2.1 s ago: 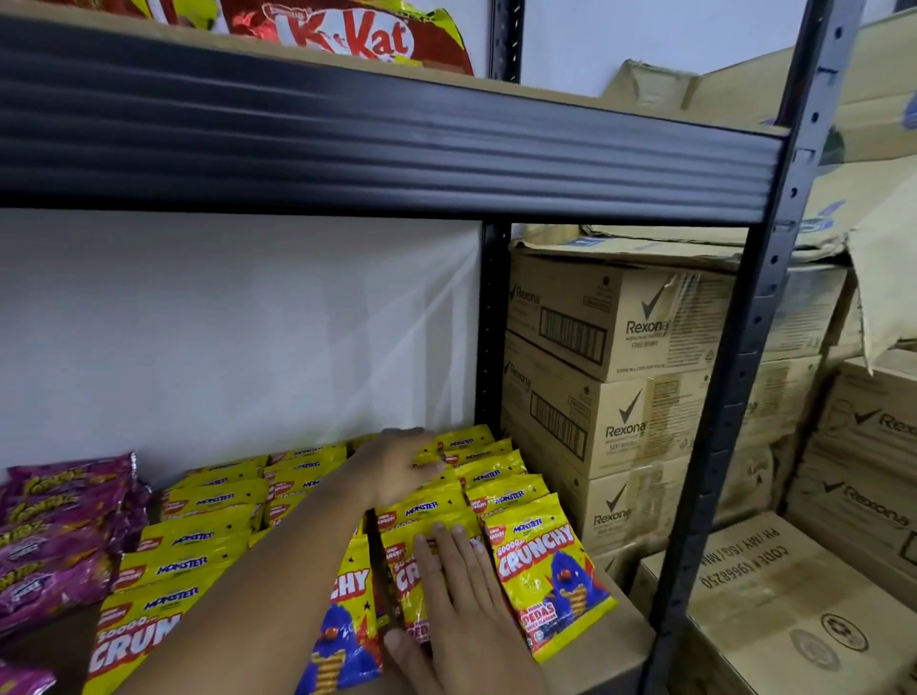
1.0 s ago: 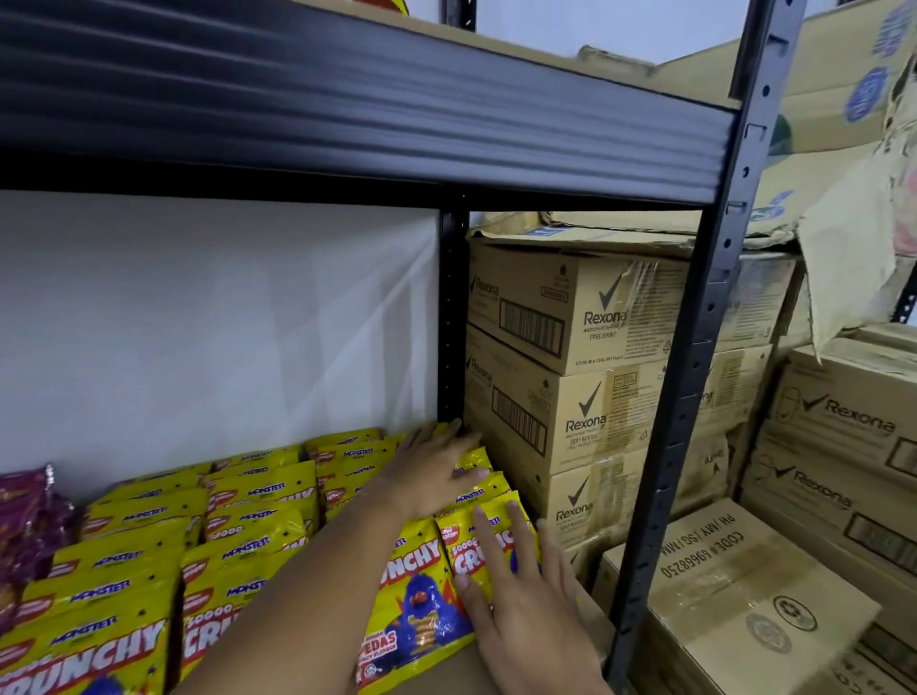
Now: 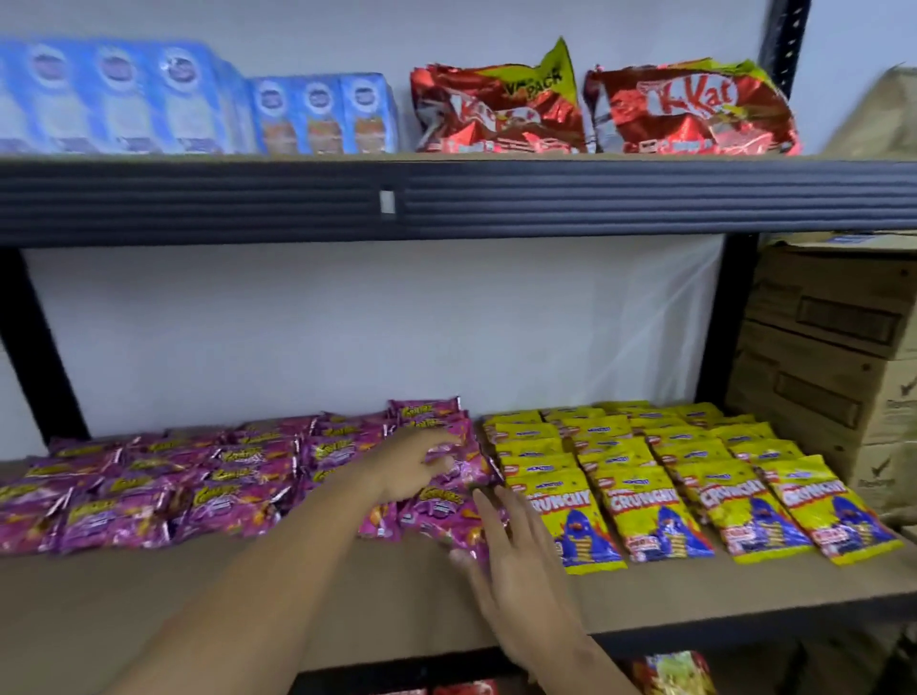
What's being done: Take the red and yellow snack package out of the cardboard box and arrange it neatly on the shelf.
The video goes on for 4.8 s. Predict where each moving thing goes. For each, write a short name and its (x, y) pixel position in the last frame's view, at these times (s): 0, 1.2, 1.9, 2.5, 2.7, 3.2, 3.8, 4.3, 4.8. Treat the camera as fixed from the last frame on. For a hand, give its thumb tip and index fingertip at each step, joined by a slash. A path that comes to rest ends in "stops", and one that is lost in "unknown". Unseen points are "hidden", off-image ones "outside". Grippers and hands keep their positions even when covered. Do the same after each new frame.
purple Corntoz snack packet: (450, 522) (423, 505) (421, 507) (425, 494) (424, 491) (450, 488) stops
purple Corntoz snack packet: (370, 519) (370, 519) (370, 519) (370, 519) (370, 519) (322, 518) (329, 505) stops
left hand: (454, 460)/(462, 438) (441, 423)/(455, 408) (446, 441)/(455, 406) (441, 444)/(446, 411) (436, 438)/(439, 402) (341, 423)/(353, 400) (354, 439)/(366, 411) (349, 433)/(361, 407) (343, 439)/(354, 416)
right hand: (455, 545)/(474, 492) (416, 467)/(439, 446) (429, 475)/(449, 449) (435, 468)/(444, 465) (434, 463)/(441, 458) (303, 524)/(339, 474) (315, 504)/(339, 465) (313, 500)/(343, 463) (321, 504)/(345, 469)

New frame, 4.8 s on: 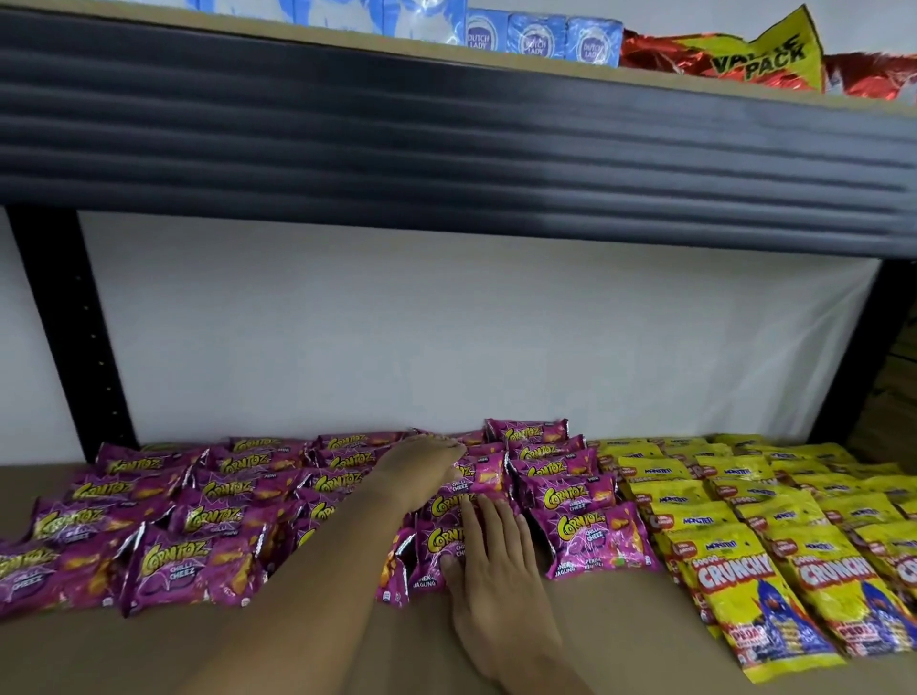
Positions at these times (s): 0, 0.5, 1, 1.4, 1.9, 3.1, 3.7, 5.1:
purple Corntoz snack packet: (444, 552) (449, 559) (470, 568) stops
purple Corntoz snack packet: (390, 573) (390, 573) (308, 560) (316, 548) (325, 538) (343, 562) stops
left hand: (458, 469)/(463, 440) (396, 465)/(402, 430) (333, 458)/(346, 421) (343, 463)/(350, 438) (344, 459)/(352, 438) (242, 462)/(253, 430) (249, 465)/(264, 440) (229, 458)/(245, 427)
right hand: (450, 555)/(467, 508) (439, 563)/(464, 494) (300, 587)/(329, 518) (323, 550)/(350, 507) (322, 545)/(343, 497) (217, 597)/(270, 505) (191, 561)/(229, 507) (160, 565)/(204, 500)

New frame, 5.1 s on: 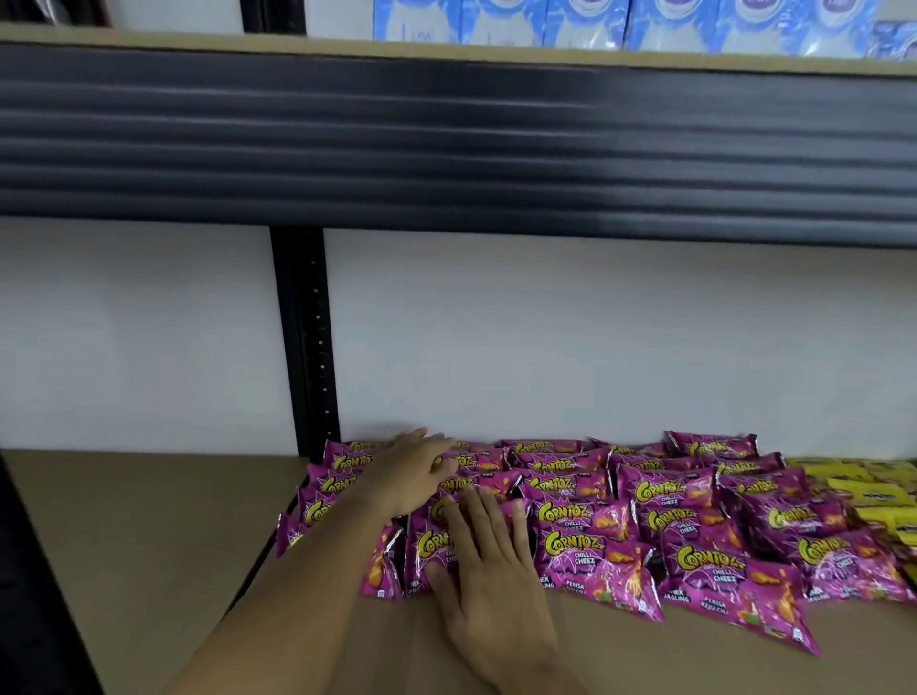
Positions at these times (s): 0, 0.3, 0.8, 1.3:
left hand: (454, 459)/(455, 429) (395, 466)/(395, 433) (378, 457)/(382, 437) (382, 450)/(386, 436)
right hand: (432, 555)/(451, 497) (408, 578)/(436, 501) (329, 569)/(369, 508) (349, 547)/(385, 499)

